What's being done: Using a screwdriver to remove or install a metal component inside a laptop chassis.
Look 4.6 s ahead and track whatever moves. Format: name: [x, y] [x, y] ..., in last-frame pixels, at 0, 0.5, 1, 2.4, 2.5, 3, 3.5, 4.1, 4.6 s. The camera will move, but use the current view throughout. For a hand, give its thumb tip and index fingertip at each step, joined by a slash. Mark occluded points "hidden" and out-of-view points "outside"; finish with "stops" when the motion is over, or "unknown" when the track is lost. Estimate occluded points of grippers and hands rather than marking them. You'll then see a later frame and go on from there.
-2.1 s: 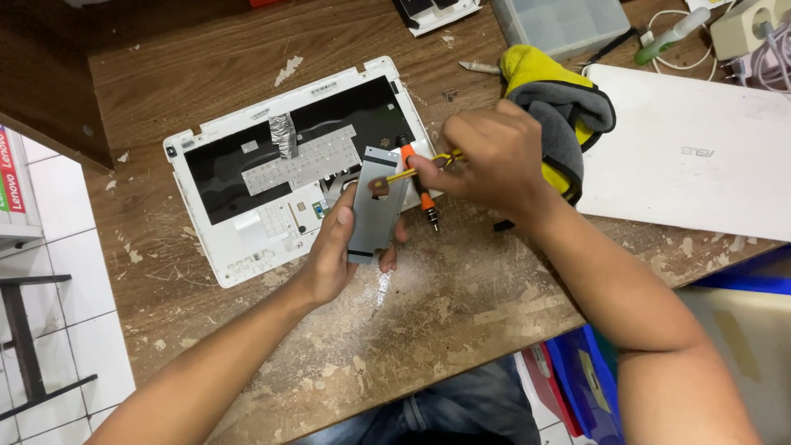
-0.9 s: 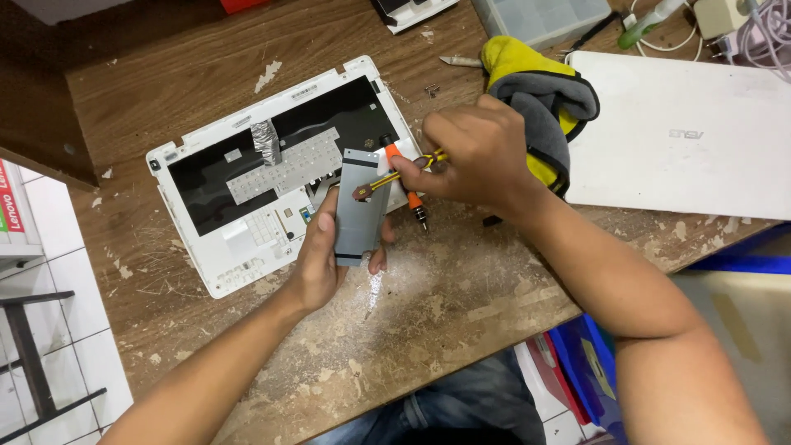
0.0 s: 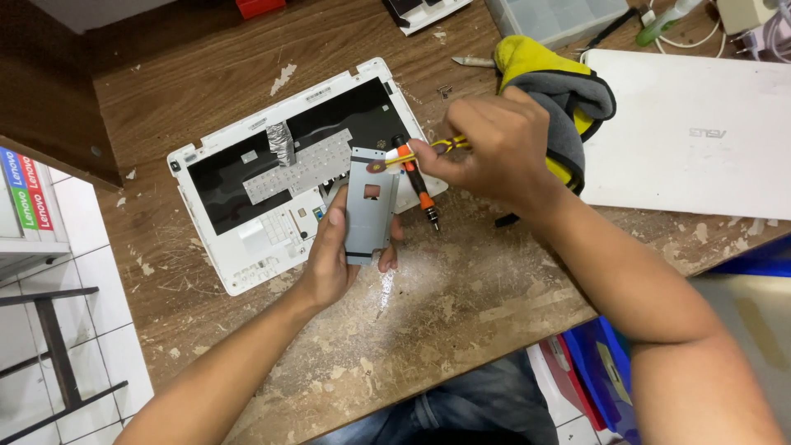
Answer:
grey metal bracket with square cutout: [370, 206] [366, 206] [375, 211] [354, 208] [360, 210] [355, 208] [367, 211] [355, 209] [348, 206]
small yellow-handled brush: [420, 155] [420, 151] [414, 161] [411, 162] [412, 162] [414, 162] [414, 162] [409, 165] [405, 176]
left hand: [328, 214]/[382, 192] [326, 211]/[380, 190] [336, 219]/[390, 202] [325, 220]/[373, 193] [333, 223]/[381, 194] [325, 222]/[369, 190] [340, 228]/[386, 197] [329, 227]/[371, 195] [315, 214]/[364, 188]
right hand: [412, 145]/[455, 144] [411, 140]/[454, 141] [404, 152]/[451, 150] [408, 150]/[451, 152] [408, 150]/[452, 153] [407, 147]/[452, 151] [411, 149]/[454, 149] [403, 153]/[446, 152] [400, 163]/[441, 159]

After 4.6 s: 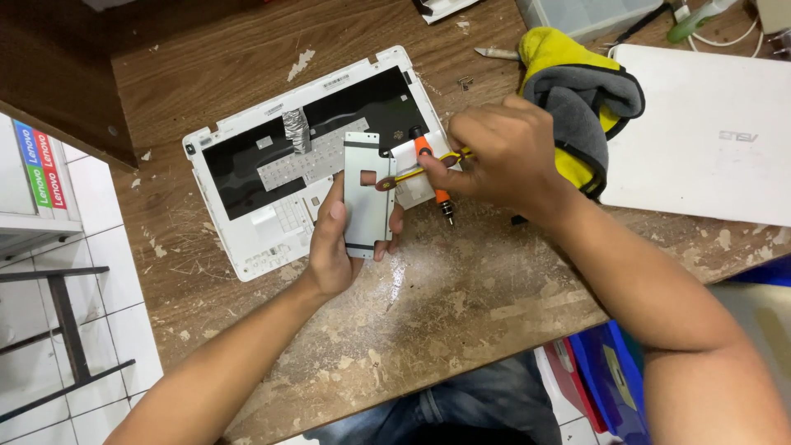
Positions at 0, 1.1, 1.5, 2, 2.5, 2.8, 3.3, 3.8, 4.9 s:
grey metal bracket with square cutout: [367, 197] [380, 205] [376, 202] [378, 201] [377, 200] [378, 201] [380, 202] [381, 202] [390, 211]
small yellow-handled brush: [425, 168] [439, 170] [427, 196] [429, 193] [420, 209] [419, 210] [416, 222] [414, 228] [451, 154]
left hand: [334, 204]/[383, 179] [365, 216]/[405, 193] [359, 215]/[399, 193] [360, 215]/[397, 196] [359, 215]/[400, 190] [361, 215]/[399, 193] [361, 215]/[399, 191] [364, 218]/[398, 195] [387, 235]/[410, 188]
right hand: [422, 154]/[464, 152] [431, 155]/[474, 149] [417, 186]/[458, 173] [419, 183]/[462, 170] [409, 202]/[449, 184] [408, 203]/[446, 183] [408, 215]/[447, 195] [403, 224]/[444, 200] [443, 133]/[481, 140]

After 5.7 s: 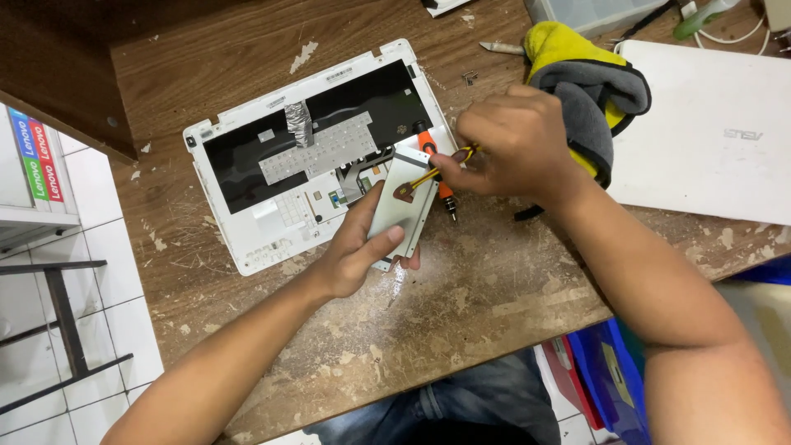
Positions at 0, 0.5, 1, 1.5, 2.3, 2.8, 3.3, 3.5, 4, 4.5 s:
grey metal bracket with square cutout: [402, 206] [405, 205] [407, 205] [419, 219] [403, 195] [406, 206] [401, 213] stops
small yellow-handled brush: [439, 169] [438, 173] [450, 156] [452, 155] [448, 143] [446, 131] [445, 142] [438, 162] [436, 164] [446, 118]
left hand: [404, 230]/[421, 188] [417, 236]/[424, 191] [420, 235]/[422, 187] [432, 248]/[432, 207] [380, 197]/[424, 183] [412, 222]/[412, 173] [410, 223]/[405, 195] [407, 216]/[399, 185] [407, 219]/[400, 179] [406, 218]/[400, 177]
right hand: [430, 151]/[478, 151] [430, 154]/[477, 151] [444, 136]/[487, 139] [443, 135]/[489, 138] [450, 130]/[490, 133] [443, 135]/[476, 129] [428, 147]/[471, 145] [423, 170]/[472, 161] [422, 171]/[469, 161] [440, 117]/[464, 124]

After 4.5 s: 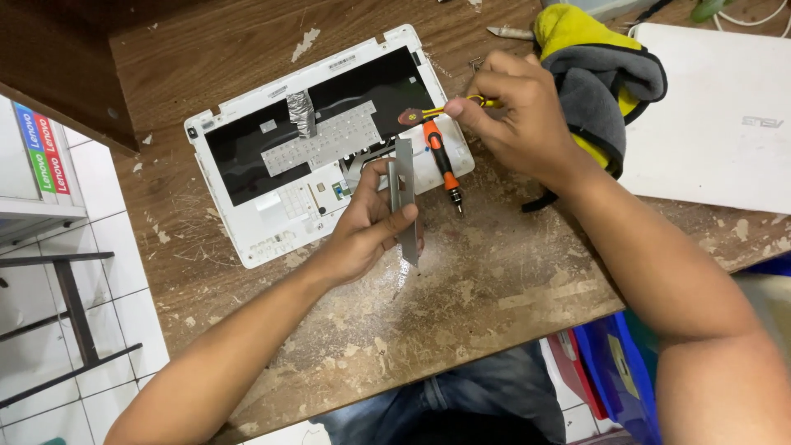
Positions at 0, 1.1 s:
grey metal bracket with square cutout: [404, 201] [387, 191]
small yellow-handled brush: [452, 108] [423, 183]
left hand: [411, 210]/[405, 169] [381, 187]/[393, 155]
right hand: [447, 106]/[471, 114] [407, 181]/[450, 176]

